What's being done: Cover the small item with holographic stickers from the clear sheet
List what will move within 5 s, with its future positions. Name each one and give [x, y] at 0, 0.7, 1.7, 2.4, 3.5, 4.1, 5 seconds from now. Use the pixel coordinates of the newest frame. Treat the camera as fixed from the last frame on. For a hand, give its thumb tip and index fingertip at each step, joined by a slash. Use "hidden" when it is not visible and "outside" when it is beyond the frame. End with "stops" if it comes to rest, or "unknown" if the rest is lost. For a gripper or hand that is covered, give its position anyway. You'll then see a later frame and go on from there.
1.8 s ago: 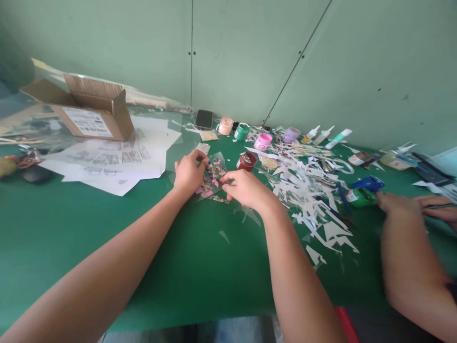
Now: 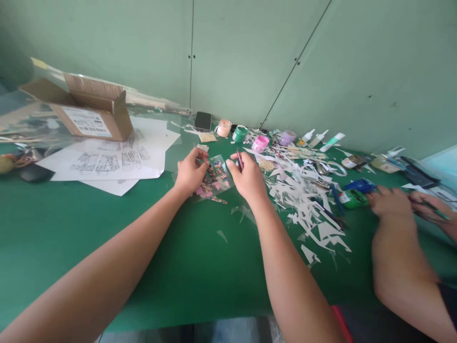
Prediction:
purple craft knife: [239, 160] [220, 179] [230, 169] [228, 171] [224, 184] [237, 182] [233, 188]
left hand: [206, 163]/[209, 158] [197, 171]/[208, 156] [203, 170]/[212, 159] [204, 170]/[211, 162] [205, 170]/[211, 163] [213, 174]/[216, 172] [214, 174]/[216, 173]
right hand: [229, 162]/[228, 159] [219, 186]/[216, 187] [224, 171]/[222, 174] [225, 178]/[221, 178] [226, 192]/[219, 196] [229, 184]/[227, 186] [227, 191]/[223, 187]

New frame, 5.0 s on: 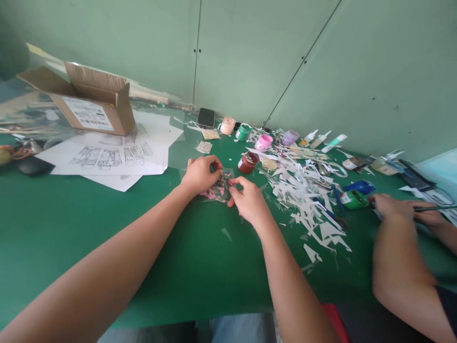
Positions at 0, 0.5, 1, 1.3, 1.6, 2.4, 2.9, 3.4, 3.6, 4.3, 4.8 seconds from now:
purple craft knife: [236, 186] [236, 188] [235, 189] [234, 187] [234, 185] [235, 198] [248, 170] [239, 177] [242, 177] [261, 163] [258, 155]
left hand: [218, 172]/[219, 170] [218, 173]/[220, 173] [218, 173]/[220, 173] [219, 172]/[220, 172] [219, 171]/[221, 172] [219, 167]/[220, 168] [210, 157]/[210, 150] [209, 148]/[208, 150] [219, 175]/[222, 174] [211, 157]/[216, 152] [205, 146]/[208, 144]
right hand: [231, 188]/[226, 185] [231, 191]/[225, 188] [231, 193]/[225, 189] [232, 191]/[226, 190] [233, 190]/[227, 188] [235, 203]/[228, 201] [238, 178]/[239, 177] [237, 184]/[232, 177] [236, 183]/[236, 179] [246, 169]/[250, 165] [233, 162]/[241, 151]

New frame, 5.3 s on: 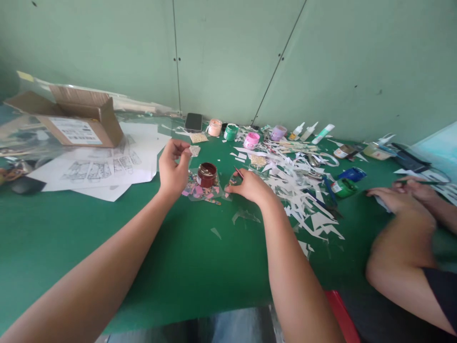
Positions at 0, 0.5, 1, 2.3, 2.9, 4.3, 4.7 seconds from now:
purple craft knife: [239, 174] [255, 169] [249, 166] [239, 176] [231, 174] [236, 178] [236, 178]
small colorful sticker strip with clear film: [231, 186] [233, 190] [222, 165] [222, 173] [220, 174] [226, 177] [227, 176]
left hand: [185, 150]/[188, 149] [231, 185]/[230, 178] [224, 170]/[218, 176] [223, 178]/[221, 184] [226, 173]/[226, 179] [234, 179]/[226, 190] [234, 180]/[228, 190]
right hand: [227, 191]/[233, 178] [238, 174]/[247, 178] [242, 162]/[232, 162] [229, 171]/[240, 183] [226, 171]/[229, 183] [229, 178]/[235, 188] [228, 178]/[233, 187]

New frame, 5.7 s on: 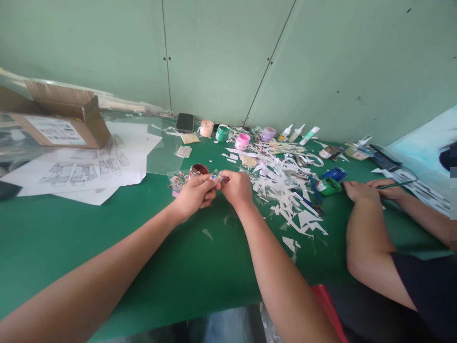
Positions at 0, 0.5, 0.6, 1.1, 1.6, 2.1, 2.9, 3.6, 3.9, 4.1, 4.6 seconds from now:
purple craft knife: [224, 179] [225, 181] [228, 178] [222, 180] [225, 181] [237, 173] [229, 184] [228, 183] [230, 182] [228, 180] [225, 180]
small colorful sticker strip with clear film: [215, 177] [215, 178] [214, 176] [213, 176] [215, 178] [236, 213] [222, 186] [222, 187] [221, 185] [214, 176] [215, 179]
left hand: [220, 179]/[217, 189] [217, 179]/[216, 188] [215, 176]/[215, 186] [217, 175]/[216, 187] [222, 182]/[217, 192] [239, 215]/[232, 224] [228, 186]/[220, 200] [229, 188]/[219, 201] [226, 182]/[221, 195] [219, 175]/[216, 186] [221, 179]/[216, 191]
right hand: [219, 179]/[219, 188] [217, 180]/[222, 190] [219, 177]/[227, 188] [218, 181]/[219, 188] [218, 181]/[222, 191] [229, 170]/[236, 181] [220, 188]/[227, 197] [221, 183]/[221, 192] [220, 183]/[227, 193] [220, 179]/[231, 189] [219, 181]/[222, 189]

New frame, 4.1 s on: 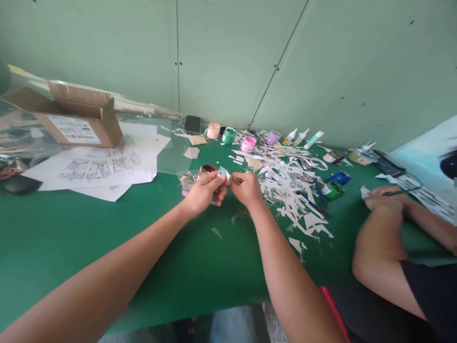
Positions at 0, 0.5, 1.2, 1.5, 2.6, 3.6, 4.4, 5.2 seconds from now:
purple craft knife: [237, 180] [234, 180] [245, 176] [245, 179] [242, 175] [232, 180] [234, 180] hidden
small colorful sticker strip with clear film: [224, 175] [224, 178] [233, 192] [213, 177] [215, 167] [211, 165] [222, 171] [232, 181]
left hand: [230, 174]/[226, 186] [231, 178]/[226, 190] [241, 194]/[235, 203] [221, 168]/[222, 174] [222, 177]/[221, 187] [230, 172]/[222, 188] [239, 183]/[225, 197] [249, 193]/[234, 206]
right hand: [228, 179]/[240, 189] [228, 181]/[230, 189] [235, 171]/[248, 184] [228, 172]/[240, 188] [232, 167]/[237, 183] [225, 178]/[225, 188] [225, 174]/[233, 187] [228, 176]/[237, 187]

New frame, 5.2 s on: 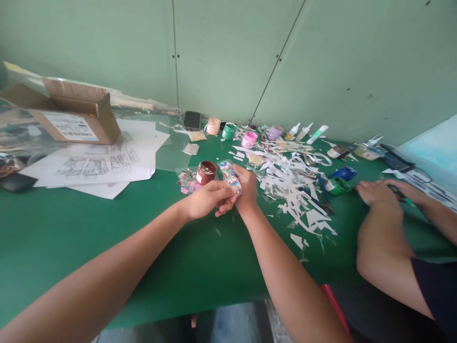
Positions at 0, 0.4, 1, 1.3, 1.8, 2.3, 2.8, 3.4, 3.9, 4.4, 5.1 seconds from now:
small colorful sticker strip with clear film: [230, 177] [233, 179] [231, 163] [247, 201] hidden hidden hidden hidden hidden hidden hidden
left hand: [247, 189]/[232, 203] [239, 191]/[232, 206] [240, 183]/[226, 164] [261, 228]/[252, 210] unknown

